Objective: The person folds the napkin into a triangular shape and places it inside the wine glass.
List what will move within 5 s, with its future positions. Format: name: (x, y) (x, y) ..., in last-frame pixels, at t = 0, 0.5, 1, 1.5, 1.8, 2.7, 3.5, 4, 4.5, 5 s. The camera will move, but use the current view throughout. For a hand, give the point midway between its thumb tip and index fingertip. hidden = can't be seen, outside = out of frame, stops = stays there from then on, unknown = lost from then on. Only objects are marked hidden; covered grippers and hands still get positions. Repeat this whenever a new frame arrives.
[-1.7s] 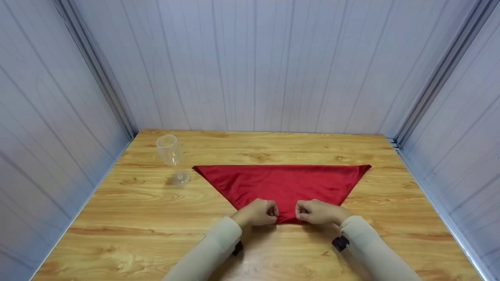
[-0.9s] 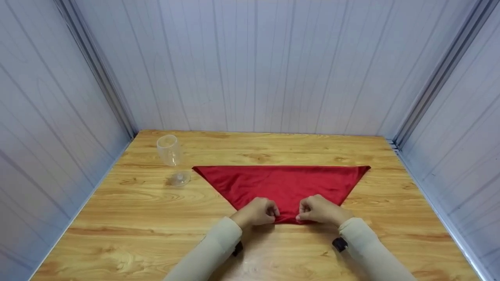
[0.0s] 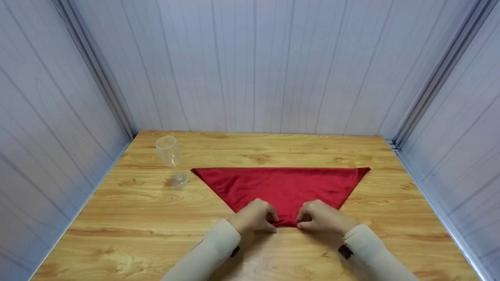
left hand: (274, 225) (272, 225) (273, 218) (272, 216) (272, 216) (271, 215) (267, 217) (267, 215) (269, 223) (268, 218)
right hand: (295, 224) (296, 228) (297, 226) (296, 223) (296, 218) (296, 214) (297, 216) (297, 221) (296, 224) (296, 225)

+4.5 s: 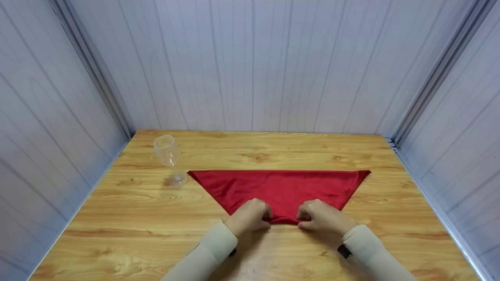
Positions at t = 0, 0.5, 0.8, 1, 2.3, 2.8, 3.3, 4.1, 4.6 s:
left hand: (268, 222) (267, 218) (267, 214) (266, 212) (265, 212) (265, 211) (266, 212) (267, 219) (265, 215)
right hand: (295, 223) (296, 225) (295, 224) (295, 223) (295, 210) (295, 212) (297, 213) (296, 221) (297, 222)

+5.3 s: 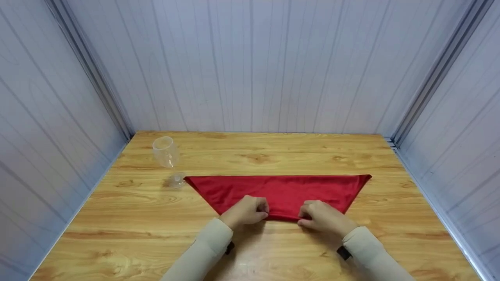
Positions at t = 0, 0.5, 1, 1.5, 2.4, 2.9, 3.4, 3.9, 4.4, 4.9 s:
right hand: (297, 222) (297, 220) (296, 212) (295, 210) (298, 211) (299, 209) (297, 214) stops

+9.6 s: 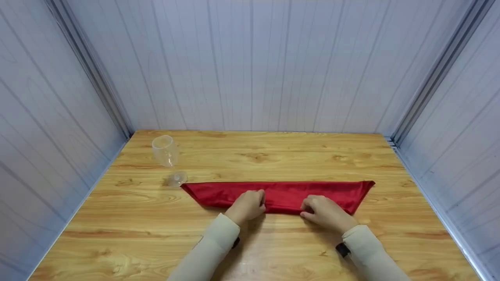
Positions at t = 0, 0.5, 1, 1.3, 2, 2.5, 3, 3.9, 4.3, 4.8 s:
right hand: (299, 213) (298, 210) (298, 203) (298, 203) (300, 204) (300, 205) (298, 210) stops

